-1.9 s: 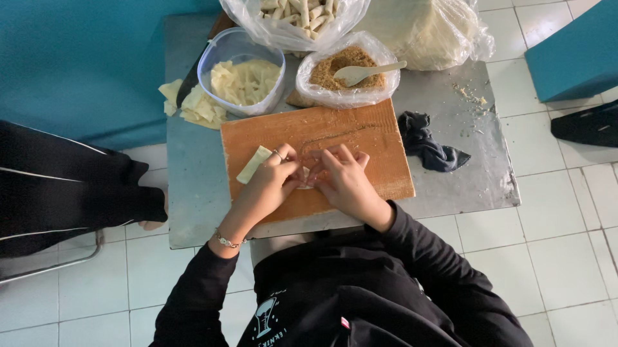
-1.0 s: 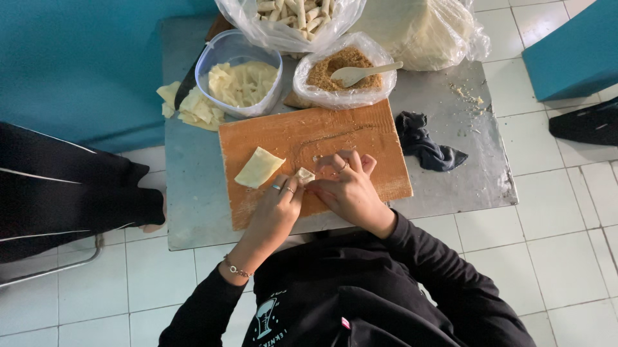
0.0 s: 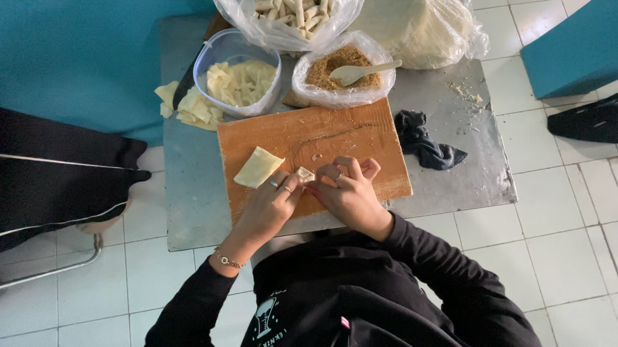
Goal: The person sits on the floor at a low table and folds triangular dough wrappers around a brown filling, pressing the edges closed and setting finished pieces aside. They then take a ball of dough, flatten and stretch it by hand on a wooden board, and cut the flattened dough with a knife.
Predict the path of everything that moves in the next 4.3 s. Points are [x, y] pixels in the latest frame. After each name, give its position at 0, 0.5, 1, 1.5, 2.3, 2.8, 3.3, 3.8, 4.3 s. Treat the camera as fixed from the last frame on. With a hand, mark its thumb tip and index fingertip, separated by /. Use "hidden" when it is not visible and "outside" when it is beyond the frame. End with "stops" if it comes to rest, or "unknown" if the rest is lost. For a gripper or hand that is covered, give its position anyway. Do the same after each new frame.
small rolled dough wrapper: [305, 175] [302, 175] [303, 175] [301, 176] [301, 177] [298, 175] [293, 173] [290, 169] [294, 161]
left hand: [298, 193]/[298, 182] [299, 186]/[299, 181] [297, 183]/[297, 181] [298, 181]/[295, 180] [292, 188]/[296, 183] [295, 183]/[295, 175] [293, 179]/[291, 172] [289, 179]/[291, 165] [282, 172]/[280, 152]
right hand: [315, 193]/[310, 183] [311, 188]/[308, 181] [309, 183]/[311, 174] [308, 188]/[307, 177] [309, 189]/[306, 184] [308, 184]/[304, 178] [311, 177]/[301, 171] [314, 177]/[298, 164] [305, 162]/[303, 155]

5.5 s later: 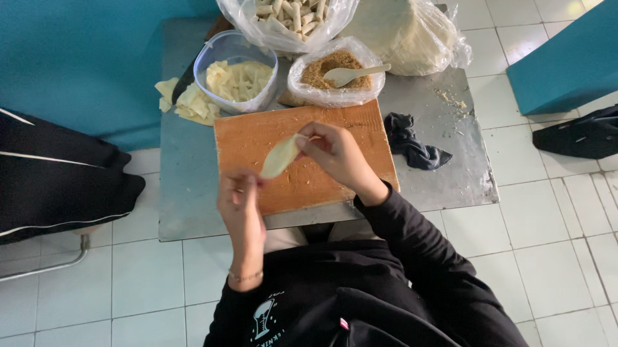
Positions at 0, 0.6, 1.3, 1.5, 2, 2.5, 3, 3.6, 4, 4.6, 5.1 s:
triangular dough wrapper: hidden hidden [325, 165] [360, 153] [347, 161] stops
triangular dough wrapper: [280, 157] [306, 167] [295, 173] [291, 175] [293, 182] [308, 184] [323, 208] [295, 180] [295, 182] [298, 184] [300, 185]
left hand: [258, 175]/[255, 172] [294, 184]/[308, 179] [282, 181]/[297, 173] [270, 182]/[285, 173] [299, 193]/[302, 186] [312, 202]/[309, 183] [305, 219]/[313, 224] [282, 186]/[264, 157] [275, 188]/[277, 175] [288, 186]/[282, 176] [289, 186]/[281, 177]
right hand: [300, 142]/[297, 145] [322, 187]/[322, 175] [342, 163]/[337, 164] [385, 148]/[377, 145] [330, 194]/[328, 173] [329, 186]/[327, 182] [338, 199]/[341, 201] [308, 181]/[302, 150] [306, 179]/[304, 155] [282, 86]/[265, 77] [247, 76]/[233, 52]

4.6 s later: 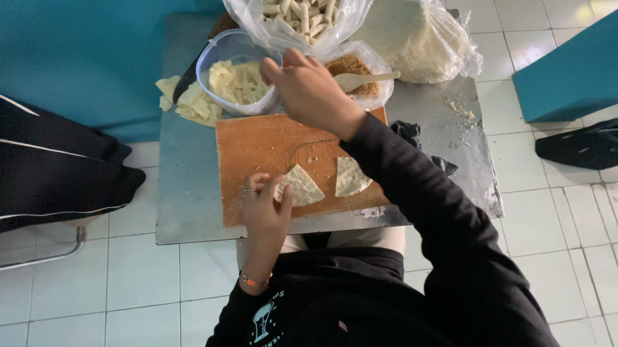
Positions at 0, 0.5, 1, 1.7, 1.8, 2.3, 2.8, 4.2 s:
triangular dough wrapper: [300, 187] [299, 187] [299, 187] [300, 186] [300, 186] [295, 185] [294, 186] [286, 187]
left hand: [290, 189]/[284, 179] [291, 189]/[283, 179] [297, 198]/[295, 186] [302, 202]/[300, 189] [303, 202]/[300, 189] [301, 205]/[297, 193] [301, 204]/[300, 192] [350, 211]/[348, 187]
right hand: [288, 88]/[271, 77] [252, 74]/[239, 50] [291, 118]/[282, 98] [325, 184]/[300, 167] [326, 178]/[300, 163] [325, 190]/[296, 185] [321, 183]/[291, 181] [365, 183]/[344, 157]

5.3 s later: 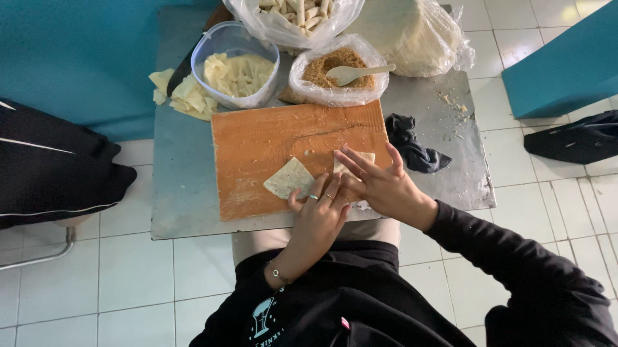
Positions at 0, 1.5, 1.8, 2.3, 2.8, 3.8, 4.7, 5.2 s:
white plastic spoon: [354, 73] [354, 73] [354, 73] [354, 73] [352, 72] [352, 71] [363, 160] [350, 168]
left hand: [348, 206]/[343, 185] [345, 201]/[345, 187] [340, 191]/[333, 182] [340, 183]/[338, 175] [322, 181]/[326, 165] [331, 189]/[328, 173] [322, 192]/[319, 175] [321, 192]/[317, 177]
right hand: [359, 184]/[344, 172] [361, 172]/[350, 157] [363, 177]/[341, 157] [361, 186]/[350, 176] [370, 76]/[377, 64] [370, 70]/[369, 69] [395, 153]/[387, 150] [387, 170]/[382, 165]

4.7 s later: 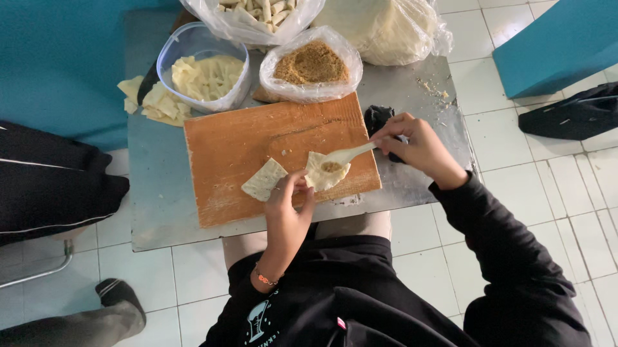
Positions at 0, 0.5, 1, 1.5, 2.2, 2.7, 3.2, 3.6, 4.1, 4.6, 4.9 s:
white plastic spoon: [348, 154] [335, 164] [339, 170] [350, 143] [319, 75] stops
left hand: [310, 189]/[305, 172] [308, 189]/[303, 174] [308, 191]/[304, 176] [316, 190]/[311, 174] [324, 193]/[320, 171] [325, 193]/[324, 170] [325, 192]/[336, 175] [322, 191]/[326, 181] [315, 180]/[314, 169] [313, 202]/[316, 185] [308, 193]/[314, 179]
right hand: [382, 144]/[374, 141] [374, 162]/[369, 158] [378, 163]/[365, 164] [386, 145]/[379, 139] [342, 177]/[348, 163] [342, 174]/[346, 158] [336, 175]/[329, 141] [336, 198]/[326, 144] [328, 178]/[323, 167] [330, 187]/[326, 176] [330, 187]/[327, 178]

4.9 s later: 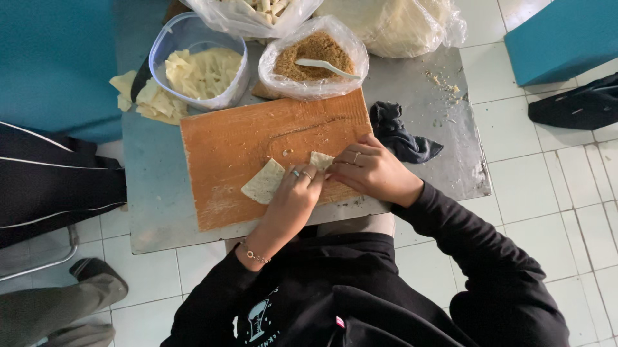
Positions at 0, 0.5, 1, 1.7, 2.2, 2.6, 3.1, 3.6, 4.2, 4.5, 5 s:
triangular dough wrapper: [322, 163] [317, 162] [316, 162] [317, 161] [315, 162] [314, 160] [314, 157] [309, 147] [310, 139] [303, 135] [297, 180]
left hand: [314, 187]/[320, 173] [317, 174]/[315, 170] [325, 172]/[304, 171] [311, 184]/[315, 165] [315, 176]/[315, 170] [307, 180]/[314, 165] [305, 169]/[310, 158] [299, 164]/[304, 145] [301, 157]/[306, 139] [301, 152]/[293, 126] [313, 184]/[306, 170]
right hand: [337, 181]/[333, 172] [328, 171]/[327, 167] [328, 169]/[326, 164] [327, 174]/[325, 161] [332, 174]/[323, 161] [328, 174]/[323, 163] [328, 164]/[319, 153] [330, 159]/[309, 143] [320, 146]/[305, 134] [313, 142]/[301, 122] [319, 182]/[317, 143]

